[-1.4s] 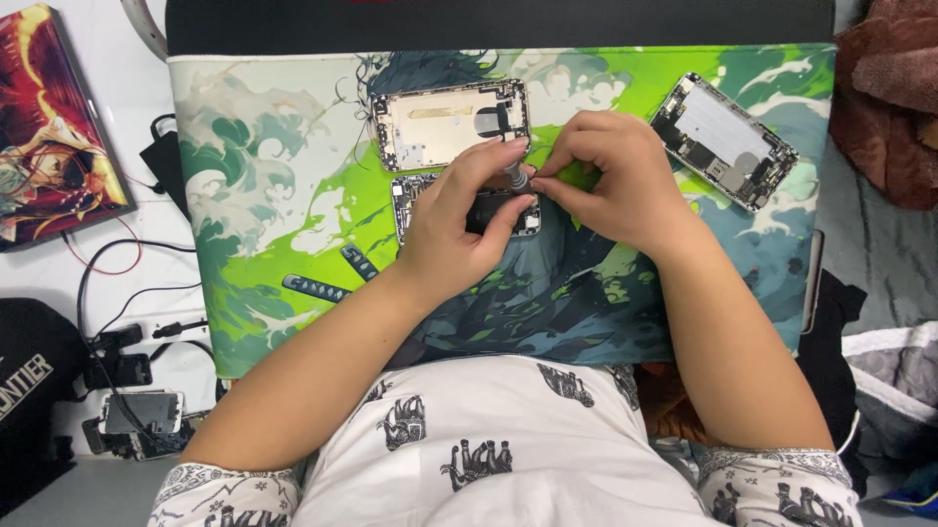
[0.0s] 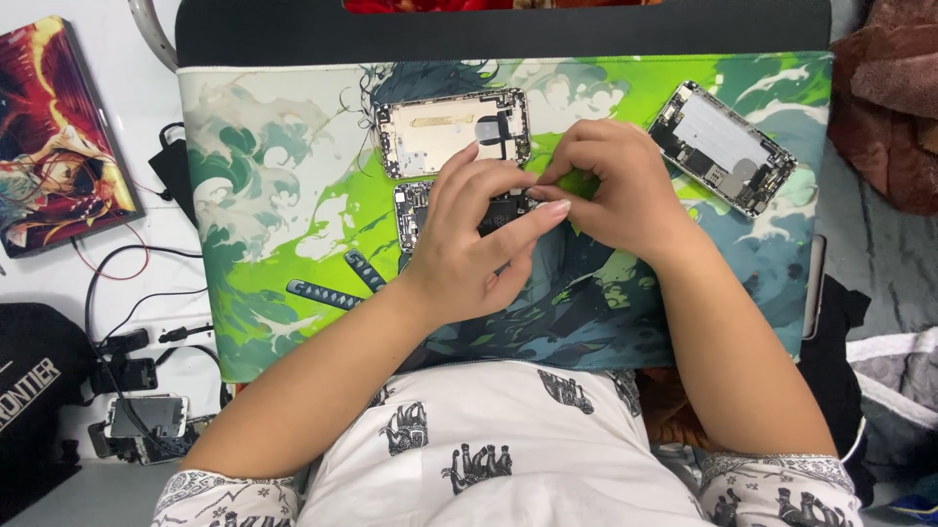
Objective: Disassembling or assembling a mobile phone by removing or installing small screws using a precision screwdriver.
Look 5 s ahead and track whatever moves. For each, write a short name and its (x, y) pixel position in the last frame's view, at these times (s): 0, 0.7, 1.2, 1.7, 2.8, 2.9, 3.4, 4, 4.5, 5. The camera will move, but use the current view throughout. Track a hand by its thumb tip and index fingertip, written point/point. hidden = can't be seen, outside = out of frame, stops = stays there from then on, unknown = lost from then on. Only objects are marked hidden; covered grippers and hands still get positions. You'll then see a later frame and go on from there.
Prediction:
small silver precision screwdriver: hidden (503, 174) (505, 191) (518, 198) hidden hidden (512, 197) (518, 191) (499, 174) (514, 209)
left hand: (522, 228)/(559, 208) (513, 198)/(489, 140) (515, 211)/(497, 157) (526, 218)/(533, 175) (503, 252)/(567, 235) (499, 249)/(559, 225) (491, 228)/(518, 173) (515, 213)/(520, 155) (510, 198)/(485, 134) (524, 224)/(513, 171)
right hand: (529, 185)/(548, 189) (531, 192)/(531, 193) (539, 187)/(541, 189) (535, 188)/(544, 195) (532, 196)/(549, 203) (533, 195)/(547, 203) (534, 199)/(546, 204) (536, 192)/(542, 194) (526, 210)/(535, 209) (538, 185)/(536, 187)

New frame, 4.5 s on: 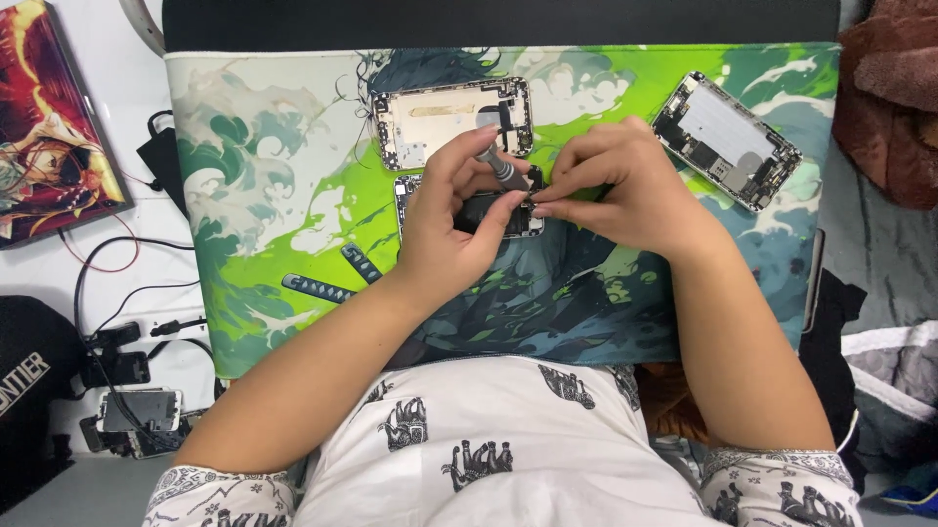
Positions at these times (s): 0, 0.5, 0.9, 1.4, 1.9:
small silver precision screwdriver: (503, 168) (517, 204) (524, 202) hidden hidden
left hand: (513, 193)/(489, 126) (527, 219)/(518, 165) (531, 218)/(539, 167) (504, 250)/(561, 237) (515, 240)/(564, 210)
right hand: (529, 205)/(538, 204) (541, 180)/(539, 181) (538, 192)/(545, 193) stops

